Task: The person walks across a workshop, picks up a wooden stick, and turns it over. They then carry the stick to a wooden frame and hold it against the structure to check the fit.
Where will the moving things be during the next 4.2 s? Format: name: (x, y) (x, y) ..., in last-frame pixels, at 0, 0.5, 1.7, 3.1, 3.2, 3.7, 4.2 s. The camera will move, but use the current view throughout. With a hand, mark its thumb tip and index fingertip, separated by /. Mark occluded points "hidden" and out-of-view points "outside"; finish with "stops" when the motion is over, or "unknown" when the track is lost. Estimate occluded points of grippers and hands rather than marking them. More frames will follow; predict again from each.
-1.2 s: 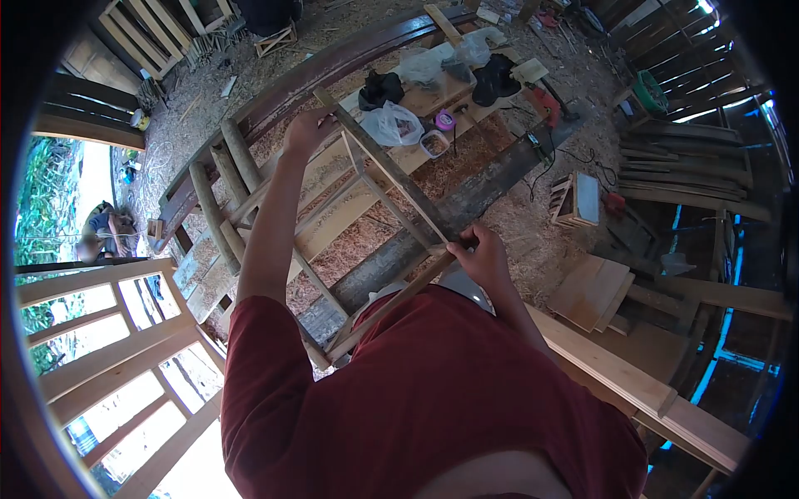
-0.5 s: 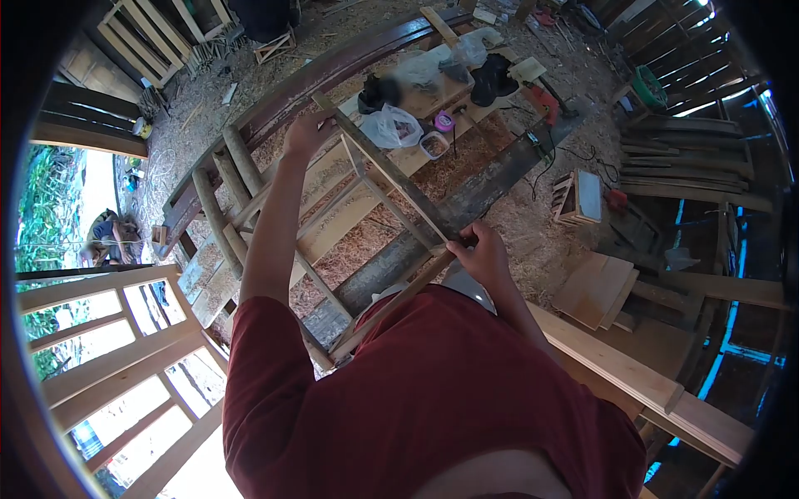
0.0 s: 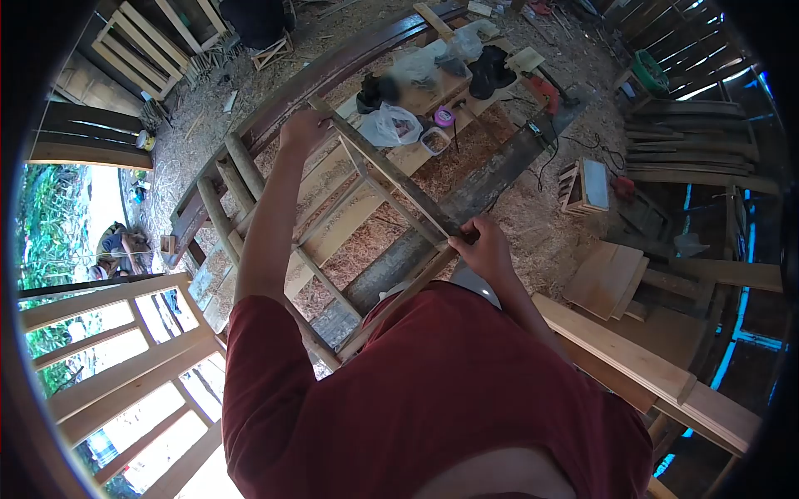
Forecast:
long round wooden stick: (388, 168) (393, 172) (389, 172) (384, 144) (385, 142) (384, 140) (377, 148)
left hand: (327, 122)/(330, 116) (333, 118)/(331, 116) (330, 120)/(327, 111) (334, 84)/(329, 74) (333, 81)/(329, 69) (327, 76)/(342, 61) (317, 79)/(339, 71)

